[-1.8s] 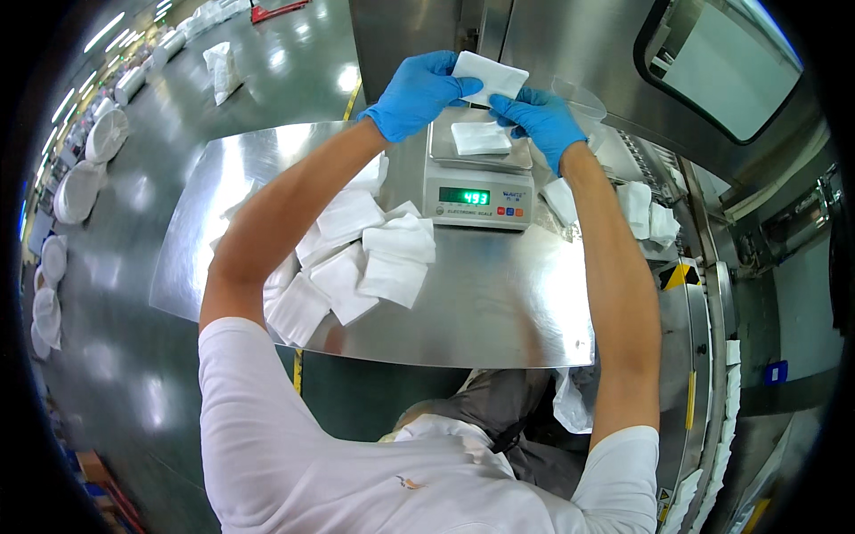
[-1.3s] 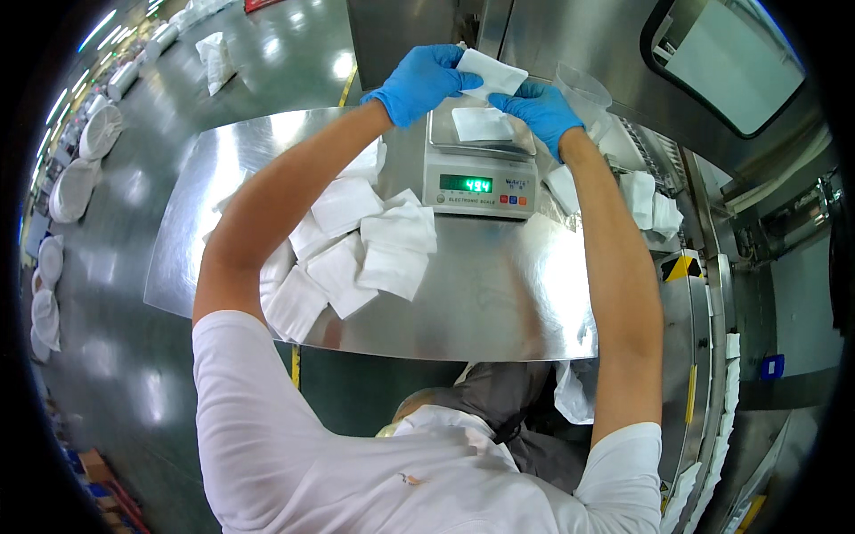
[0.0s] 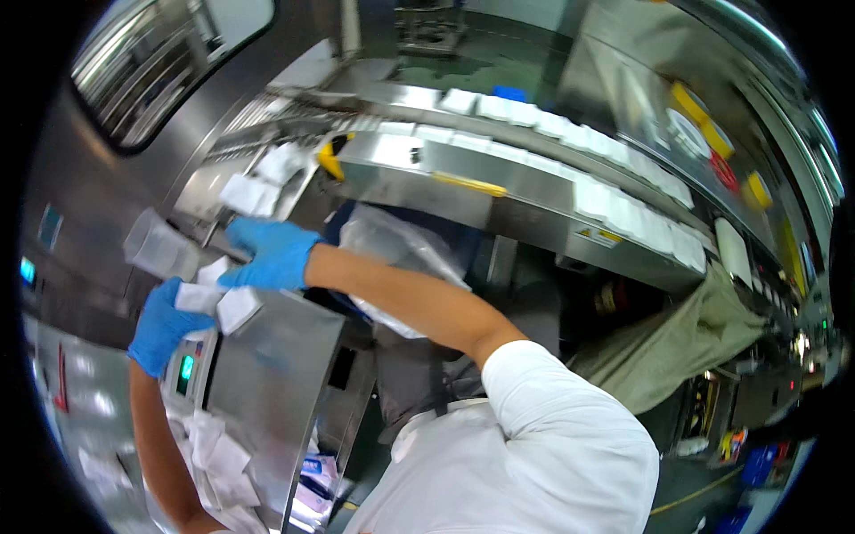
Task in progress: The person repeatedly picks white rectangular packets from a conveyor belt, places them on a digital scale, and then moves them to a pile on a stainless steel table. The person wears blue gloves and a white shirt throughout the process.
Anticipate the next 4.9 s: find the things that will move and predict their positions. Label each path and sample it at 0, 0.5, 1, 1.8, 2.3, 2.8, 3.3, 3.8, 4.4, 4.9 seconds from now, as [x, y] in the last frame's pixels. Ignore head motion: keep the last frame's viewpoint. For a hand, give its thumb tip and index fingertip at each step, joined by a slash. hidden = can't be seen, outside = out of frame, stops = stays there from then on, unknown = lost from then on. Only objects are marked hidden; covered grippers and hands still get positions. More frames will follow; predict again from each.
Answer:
white rectangular packet: [199, 298] [498, 187] [549, 195] hidden hidden hidden hidden hidden hidden hidden
bunch of white packets: [228, 437] [228, 437] [228, 437] [228, 437] [235, 439] [246, 431] [240, 409] [249, 411] [216, 464] [125, 385]
white rectangular packet: hidden hidden hidden hidden hidden hidden hidden [212, 400] [151, 332] [148, 338]
left hand: [206, 322]/[197, 296] [503, 177]/[495, 159] [554, 185]/[549, 177] [278, 479]/[249, 474] [267, 477]/[235, 478] [271, 467]/[242, 471] [269, 457]/[236, 453] [230, 421]/[220, 400] [183, 484]/[180, 438] [99, 381]/[109, 373]
right hand: [230, 283]/[240, 245] [539, 201]/[535, 200] [577, 213]/[576, 196] [228, 438]/[212, 400] [226, 459]/[226, 422] [211, 436]/[230, 421] [235, 439]/[233, 395] [240, 413]/[222, 387] [148, 321]/[149, 305] [161, 285]/[172, 271]

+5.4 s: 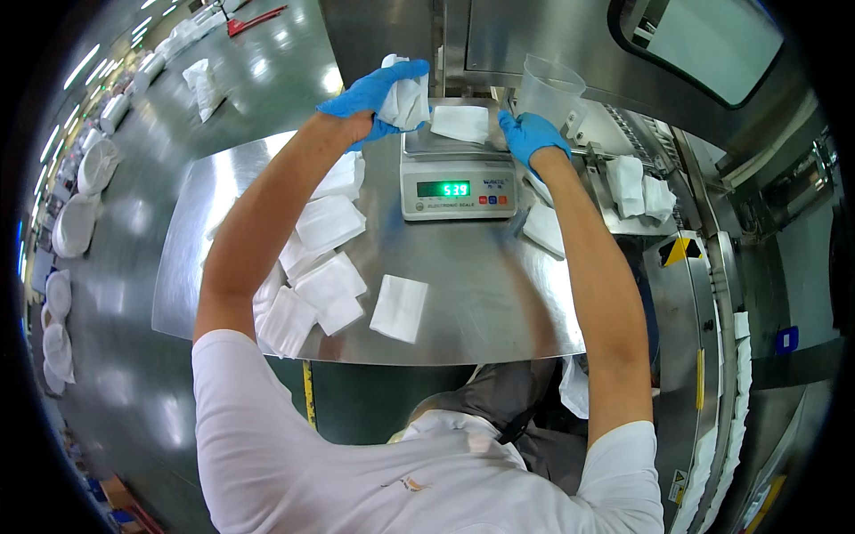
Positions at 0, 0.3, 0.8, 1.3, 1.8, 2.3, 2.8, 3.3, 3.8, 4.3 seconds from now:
bunch of white packets: [405, 97] [443, 115] [514, 147] [556, 175] [549, 146] [409, 106] [409, 93] [441, 115] [559, 225] [640, 382]
white rectangular packet: [460, 123] [481, 126] [582, 170] [586, 200] [578, 170] [464, 118] [471, 127] [471, 127] [591, 229] [671, 401]
left hand: [421, 65]/[422, 77] [471, 88]/[474, 91] [552, 137]/[556, 136] [594, 188]/[585, 170] [575, 183]/[568, 147] [434, 92]/[431, 96] [430, 71]/[426, 83] [464, 91]/[469, 99] [597, 243]/[598, 229] [655, 411]/[662, 394]
right hand: [500, 114]/[517, 131] [495, 128]/[500, 136] [578, 173]/[571, 151] [558, 208]/[565, 199] [563, 177]/[560, 169] [472, 112]/[485, 117] [527, 111]/[542, 127] [492, 114]/[505, 139] [613, 217]/[600, 222] [666, 396]/[685, 376]

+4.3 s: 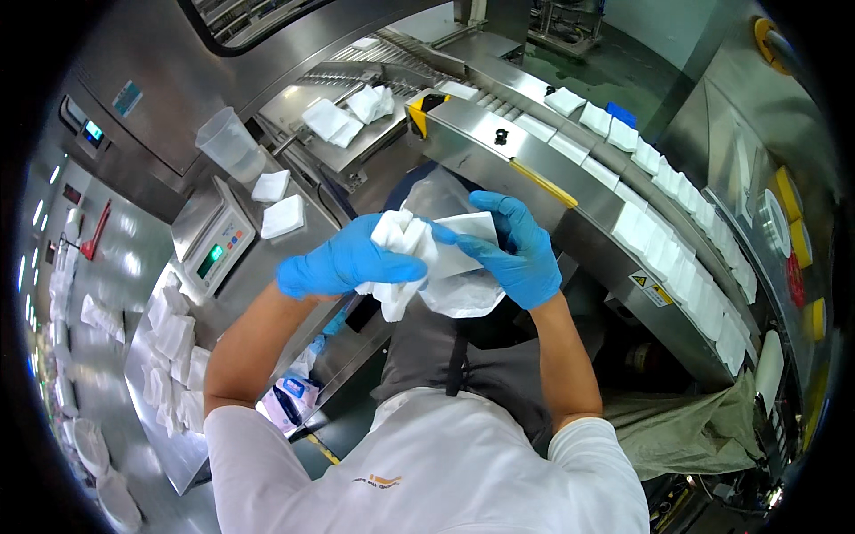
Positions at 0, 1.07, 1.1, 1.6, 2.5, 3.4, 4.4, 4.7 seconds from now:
bunch of white packets: [401, 259] [379, 298] [386, 290] [371, 291] [179, 335] [159, 235] [216, 189] [232, 191]
white rectangular packet: hidden hidden hidden [401, 266] [204, 225] [191, 222] [228, 174] [251, 171]
left hand: [421, 272]/[435, 247] [370, 278]/[402, 262] [375, 270]/[407, 255] [361, 269]/[395, 244] [180, 318]/[181, 303] [158, 214]/[168, 215] [231, 201]/[228, 180] [244, 207]/[237, 179]
right hand: [466, 241]/[476, 204] [537, 127]/[533, 125] [522, 137]/[518, 134] [430, 290]/[425, 253] [220, 205]/[214, 201] [219, 178]/[252, 176] [251, 188]/[255, 181] [273, 190]/[280, 178]

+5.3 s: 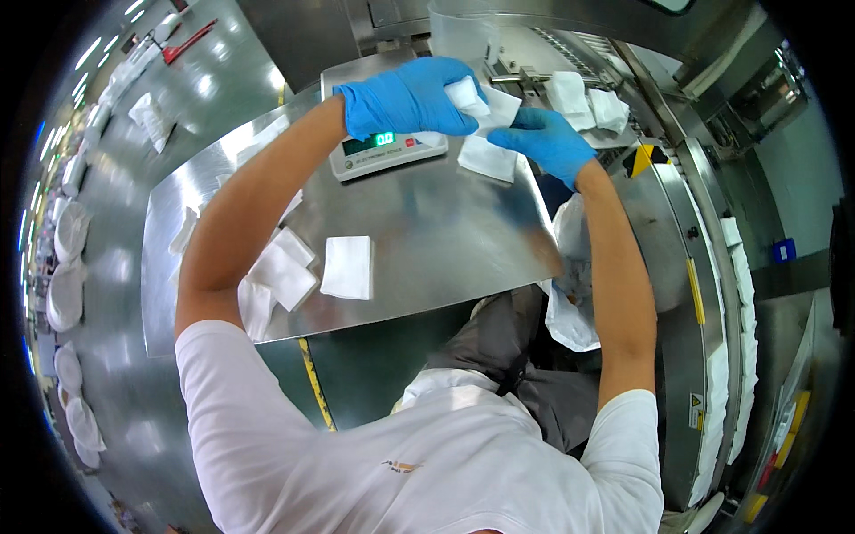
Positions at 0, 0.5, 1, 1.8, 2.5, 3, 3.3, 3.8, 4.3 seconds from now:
bunch of white packets: [465, 97] [340, 75] [307, 68] [354, 75] [477, 98] [486, 126] [491, 122] [533, 250] [614, 324]
white rectangular packet: [498, 109] [371, 82] [365, 77] [431, 75] [518, 83] [507, 114] [545, 119] [729, 291] [718, 319]
left hand: [474, 128]/[474, 101] [367, 71]/[368, 70] [330, 54]/[335, 57] [372, 59]/[383, 51] [469, 115]/[488, 84] [456, 129]/[479, 113] [486, 144]/[503, 109] [558, 258]/[557, 241] [641, 291]/[632, 309]
right hand: [495, 138]/[498, 125] [470, 93]/[473, 100] [444, 54]/[454, 72] [416, 59]/[429, 70] [490, 121]/[496, 107] [489, 146]/[498, 136] [516, 143]/[515, 121] [717, 281]/[721, 276] [704, 322]/[720, 319]

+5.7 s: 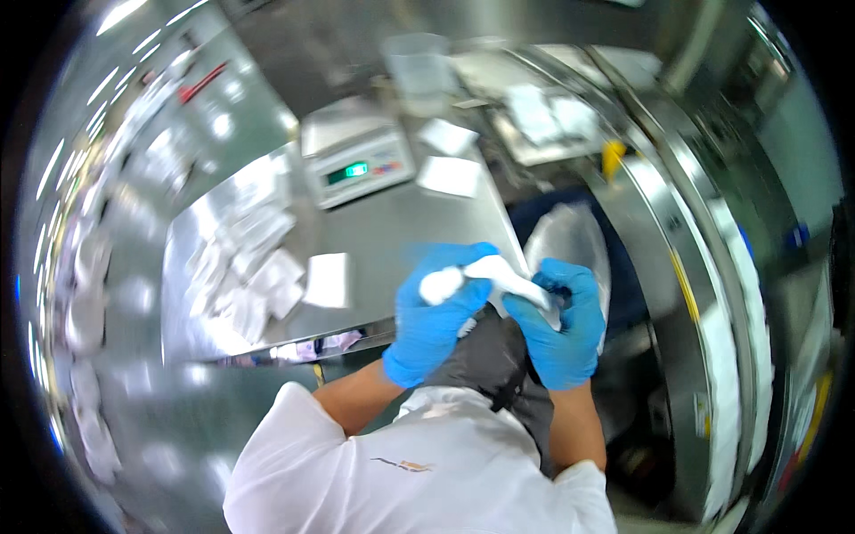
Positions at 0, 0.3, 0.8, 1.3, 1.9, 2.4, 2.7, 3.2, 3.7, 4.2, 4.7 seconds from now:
bunch of white packets: [442, 286] [345, 246] [284, 153] [303, 124] [364, 124] [558, 175] [677, 226] [691, 248] [608, 308] [563, 277] [360, 113]
white rectangular packet: [513, 283] [391, 198] [346, 117] [346, 117] [426, 100] [630, 212] [701, 272] [703, 289] stops
left hand: [483, 281]/[479, 254] [344, 216]/[347, 196] [283, 133]/[295, 125] [308, 104]/[319, 102] [397, 106]/[400, 102] [607, 196]/[609, 178] [706, 249]/[708, 247] [737, 252]/[735, 261] [625, 319]/[632, 282] [552, 288]/[552, 251] [348, 108]/[345, 107]
right hand: [510, 304]/[544, 273] [403, 197]/[415, 180] [397, 89]/[418, 83] [401, 84]/[427, 99] [435, 101]/[440, 106] [623, 235]/[622, 220] [656, 314]/[650, 303] [674, 343]/[678, 327] [636, 333]/[650, 315] [562, 321]/[574, 300] [486, 267]/[485, 252]

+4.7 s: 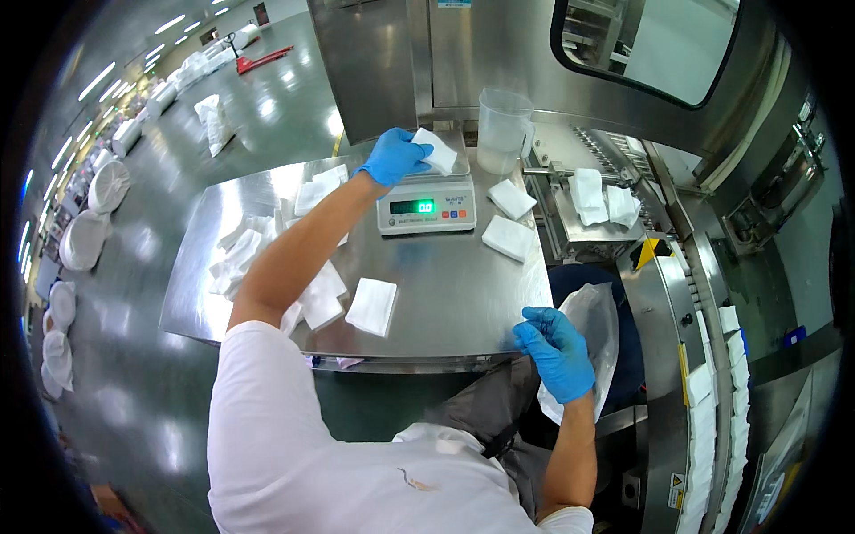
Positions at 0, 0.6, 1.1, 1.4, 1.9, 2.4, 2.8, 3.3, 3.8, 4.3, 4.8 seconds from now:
white folded wipe stack: [508, 238] [508, 238] [508, 238] [508, 238] [508, 238] [504, 240] [508, 242] [435, 117] [431, 120] [420, 124] [419, 136]
bunch of white packets: [434, 151] [439, 159] [439, 159] [478, 158] [479, 195] [430, 153] stops
left hand: [430, 144]/[424, 141] [411, 134]/[397, 132] [437, 142]/[428, 151] [464, 152]/[455, 160] [465, 191]/[465, 186] [421, 150]/[418, 137] [456, 202]/[467, 165] [428, 111]/[433, 103] [426, 115]/[429, 106] [417, 116]/[416, 112] [421, 125]/[418, 130]
right hand: [526, 330]/[526, 316] [516, 170]/[520, 183] [468, 144]/[481, 167] [489, 153]/[487, 159] [518, 171]/[511, 184] [501, 258]/[533, 230] [502, 248]/[515, 232] [440, 131]/[448, 128] [437, 142]/[447, 133] [457, 127]/[464, 128] [472, 135]/[481, 143]

